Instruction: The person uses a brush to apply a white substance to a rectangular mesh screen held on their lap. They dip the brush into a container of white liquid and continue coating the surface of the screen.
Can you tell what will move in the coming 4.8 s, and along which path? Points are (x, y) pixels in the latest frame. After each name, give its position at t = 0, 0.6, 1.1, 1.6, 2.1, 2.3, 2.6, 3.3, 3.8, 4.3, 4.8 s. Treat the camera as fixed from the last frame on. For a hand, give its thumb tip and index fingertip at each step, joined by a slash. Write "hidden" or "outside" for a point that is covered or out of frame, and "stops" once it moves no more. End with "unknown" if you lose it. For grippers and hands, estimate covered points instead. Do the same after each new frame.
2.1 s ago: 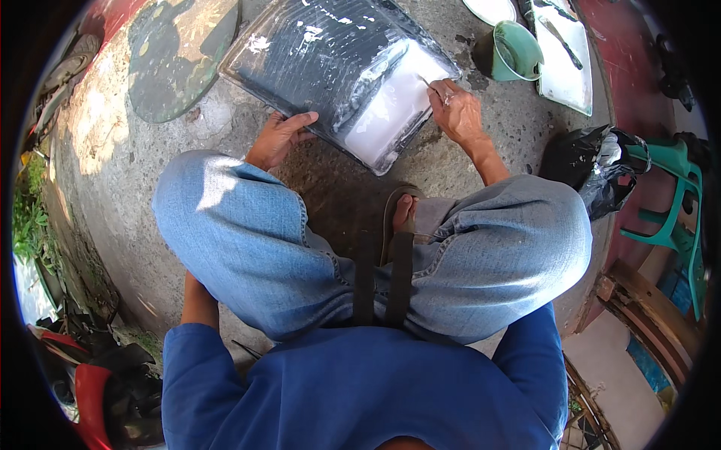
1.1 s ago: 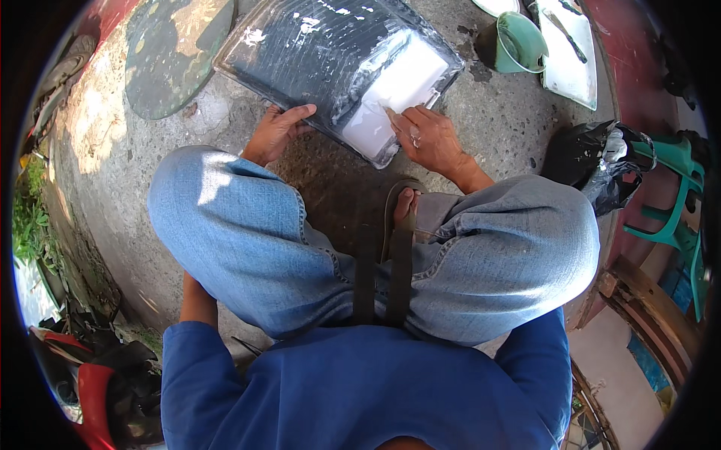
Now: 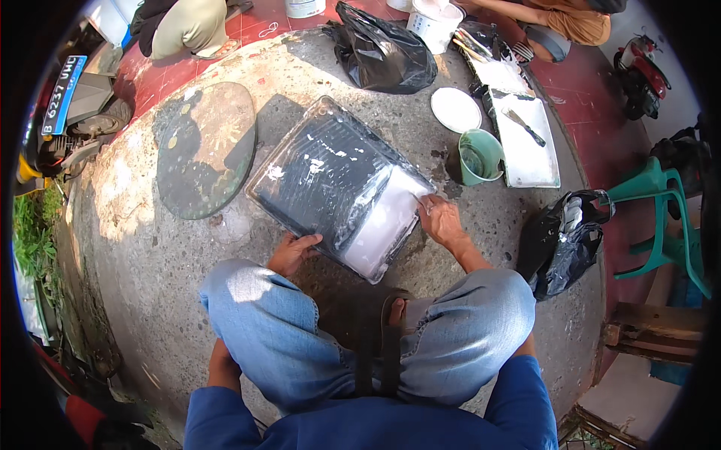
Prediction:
small wooden-handled paintbrush: (418, 198) (410, 204) (421, 200) (411, 208) (400, 227) (386, 244) (369, 259) (412, 191) (412, 189) (409, 194) (419, 198)
right hand: (423, 206)/(423, 203) (417, 210)/(417, 207) (420, 206)/(421, 202) (417, 207)/(418, 205) (408, 229)/(409, 227) (393, 247)/(395, 245) (377, 257)/(377, 254) (421, 194)/(420, 193) (415, 197)/(416, 194) (416, 201)/(416, 196) (426, 201)/(427, 198)

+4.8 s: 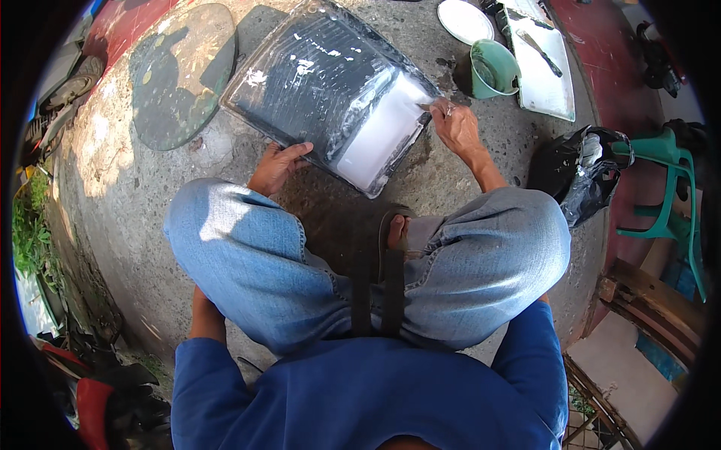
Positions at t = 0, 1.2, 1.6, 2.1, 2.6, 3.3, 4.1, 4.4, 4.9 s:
small wooden-handled paintbrush: (426, 105) (384, 151) (401, 140) (413, 122) (425, 95) (423, 101) (418, 110) (410, 128) (402, 140)
right hand: (434, 108)/(435, 105) (400, 147)/(401, 143) (414, 138)/(417, 135) (428, 117)/(429, 114) (433, 98)/(434, 97) (430, 96)/(429, 94) (431, 109)/(431, 107) (422, 124)/(424, 121) (412, 139)/(415, 137)

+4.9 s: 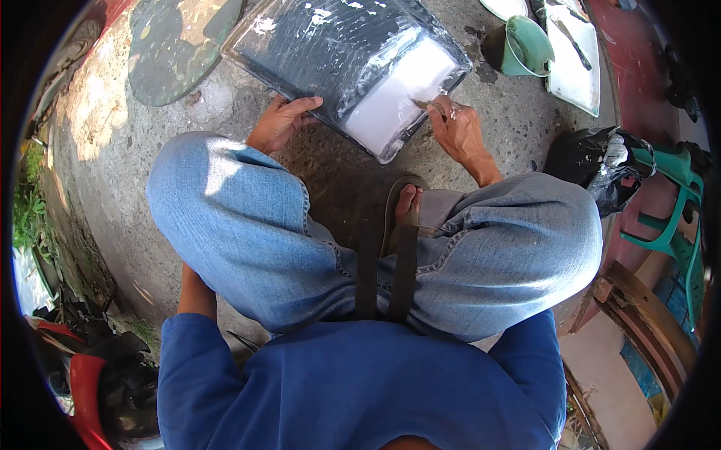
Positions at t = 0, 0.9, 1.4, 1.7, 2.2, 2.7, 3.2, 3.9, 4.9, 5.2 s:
small wooden-handled paintbrush: (422, 105) (396, 129) (401, 127) (391, 131) (391, 131) (391, 114) (448, 57) (430, 69) (393, 135) (393, 114)
right hand: (434, 106)/(437, 104) (409, 126)/(413, 123) (409, 123)/(410, 122) (404, 126)/(406, 125) (401, 126)/(403, 124) (405, 109)/(407, 108) (458, 59)/(458, 58) (444, 68)/(445, 66) (407, 134)/(410, 133) (403, 117)/(404, 115)

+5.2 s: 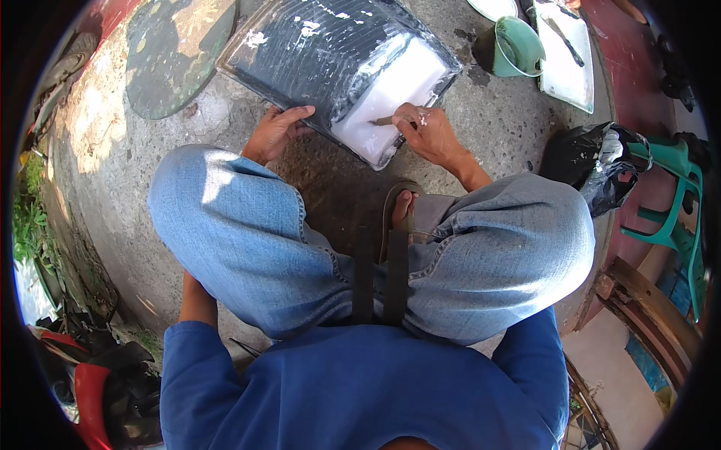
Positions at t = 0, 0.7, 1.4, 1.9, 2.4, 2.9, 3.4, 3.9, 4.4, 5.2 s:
small wooden-handled paintbrush: (385, 120) (416, 101) (422, 102) (431, 74) (445, 75) (425, 91) (447, 62) (404, 96) (397, 127) (392, 135)
right hand: (396, 123)/(397, 122) (422, 108)/(425, 106) (433, 97)/(436, 95) (441, 80)/(443, 78) (450, 79)/(450, 77) (442, 88)/(442, 85) (450, 68)/(451, 67) (414, 104)/(415, 100) (407, 138)/(409, 133) (403, 139)/(406, 135)

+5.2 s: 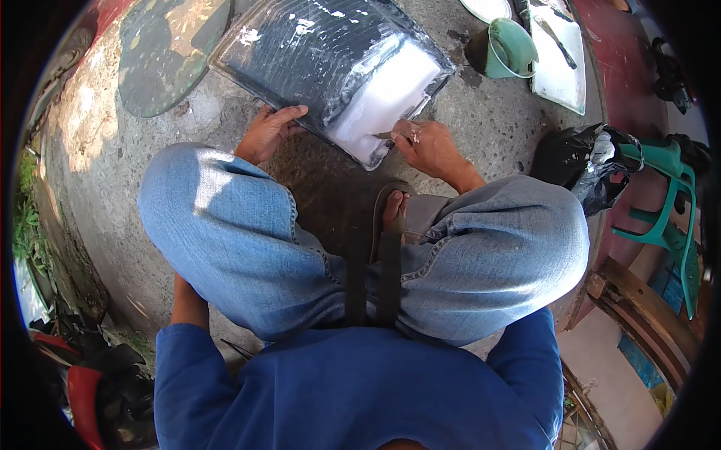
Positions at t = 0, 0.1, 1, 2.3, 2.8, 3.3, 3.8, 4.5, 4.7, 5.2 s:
small wooden-handled paintbrush: (385, 135) (391, 122) (411, 110) (430, 63) (423, 81) (445, 78) (409, 111) (399, 96) (416, 84) (420, 74)
right hand: (397, 139)/(399, 136) (400, 129)/(402, 126) (422, 106)/(424, 103) (434, 73)/(435, 71) (438, 83)/(439, 80) (453, 80)/(455, 77) (420, 115)/(422, 114) (410, 96)/(410, 96) (426, 87)/(427, 87) (430, 80)/(432, 80)

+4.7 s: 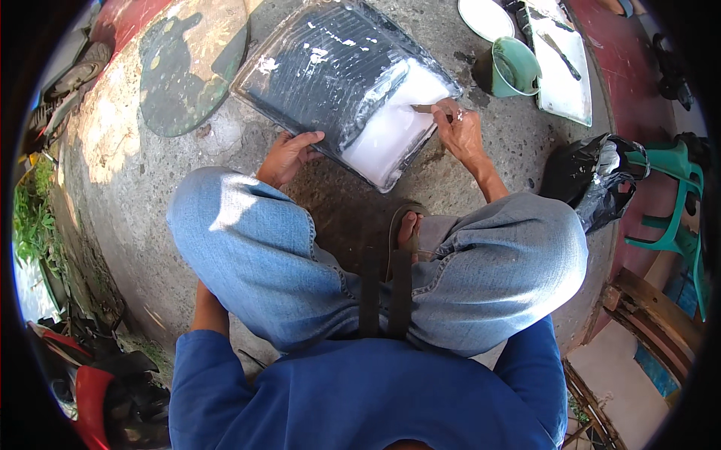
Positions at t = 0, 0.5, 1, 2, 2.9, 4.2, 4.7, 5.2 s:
small wooden-handled paintbrush: (425, 108) (428, 99) (422, 112) (430, 98) (434, 101) (413, 145) (404, 156) (423, 129)
right hand: (435, 111)/(436, 110) (438, 104)/(440, 104) (433, 115)/(435, 113) (441, 101)/(443, 100) (444, 105)/(444, 103) (426, 139)/(426, 139) (415, 150)/(415, 149) (429, 132)/(431, 130)

